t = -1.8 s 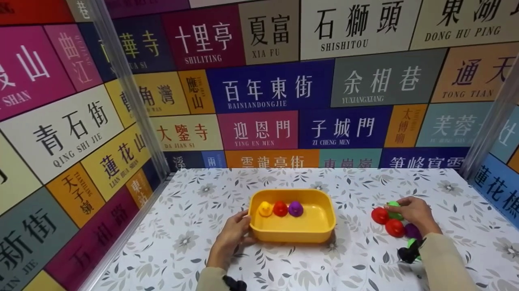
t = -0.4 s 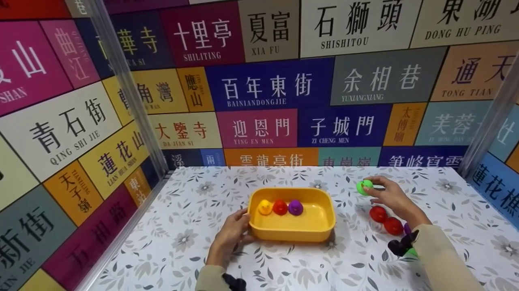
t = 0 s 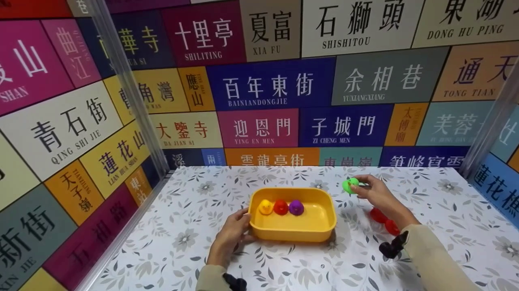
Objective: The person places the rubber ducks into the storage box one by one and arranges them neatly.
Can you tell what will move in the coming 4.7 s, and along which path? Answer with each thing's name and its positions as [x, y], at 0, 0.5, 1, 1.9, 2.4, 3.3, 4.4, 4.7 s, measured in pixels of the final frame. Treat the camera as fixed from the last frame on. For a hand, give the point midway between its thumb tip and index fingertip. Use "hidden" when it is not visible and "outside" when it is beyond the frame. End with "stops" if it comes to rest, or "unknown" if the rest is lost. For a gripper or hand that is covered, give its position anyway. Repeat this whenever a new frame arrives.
green rubber duck: [350, 185] [332, 190] [321, 198] [314, 205] [313, 206] stops
right hand: [355, 177] [337, 182] [325, 193] [318, 198] [317, 199] [319, 194] [367, 186] [376, 189]

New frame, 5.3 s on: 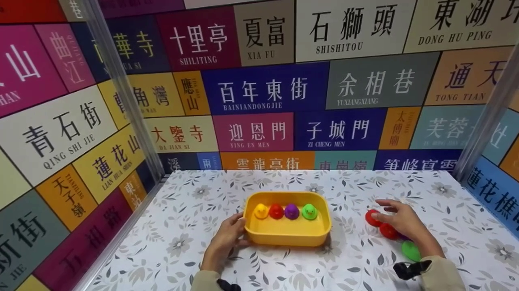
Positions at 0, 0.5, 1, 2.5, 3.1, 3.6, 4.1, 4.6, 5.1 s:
red rubber duck: [373, 217] [373, 217] [373, 217] [335, 203] [303, 206] [285, 211] [268, 218] [264, 222] [259, 224]
right hand: [378, 203] [377, 211] [378, 213] [337, 199] [306, 204] [287, 210] [270, 216] [266, 219] [262, 221]

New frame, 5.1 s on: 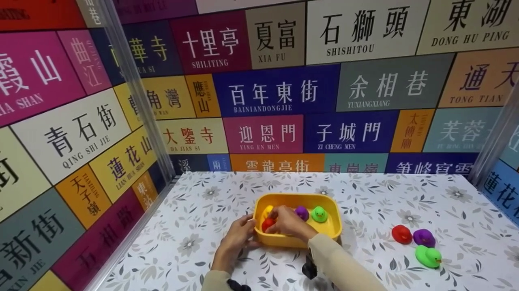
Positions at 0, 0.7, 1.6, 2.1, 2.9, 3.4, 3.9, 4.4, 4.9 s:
purple rubber duck: [423, 238] [423, 238] [423, 238] [423, 238] [423, 238] [423, 238] [422, 236] [423, 236] [426, 221]
right hand: [272, 223] [283, 212] [348, 199] [396, 192] [434, 203] [437, 219] [428, 228] [429, 229] [431, 215]

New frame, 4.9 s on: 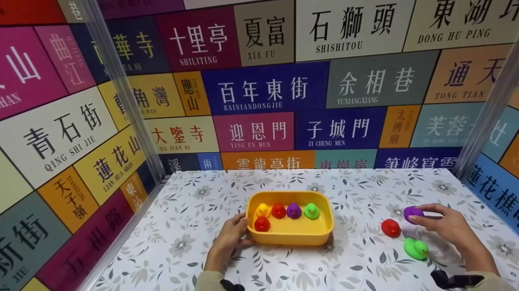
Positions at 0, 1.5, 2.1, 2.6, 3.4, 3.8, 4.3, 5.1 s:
purple rubber duck: [414, 214] [365, 202] [341, 209] [314, 213] [286, 213] [281, 216] [279, 223] [278, 223]
right hand: [418, 208] [369, 197] [345, 203] [318, 206] [289, 207] [284, 211] [281, 217] [284, 211]

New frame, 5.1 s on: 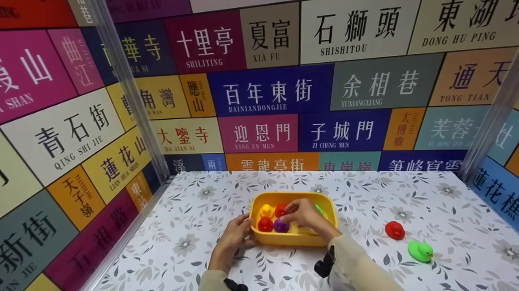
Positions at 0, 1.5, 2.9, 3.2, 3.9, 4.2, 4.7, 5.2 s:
green rubber duck: [420, 251] [420, 251] [420, 252] [415, 250] [400, 232] [389, 224] [360, 220] [338, 217]
right hand: [288, 211] [395, 205] [425, 246] [420, 245] [403, 228] [392, 219] [364, 215] [340, 212]

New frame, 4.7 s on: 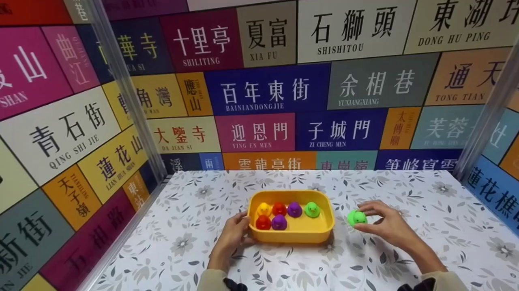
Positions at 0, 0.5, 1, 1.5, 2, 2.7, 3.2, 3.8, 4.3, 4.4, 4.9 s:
green rubber duck: [357, 218] [335, 215] [312, 210] [300, 213] [294, 222] stops
right hand: [360, 214] [337, 211] [316, 206] [303, 210] [298, 220] [311, 200] [339, 203] [383, 203] [392, 216] [393, 218] [394, 223]

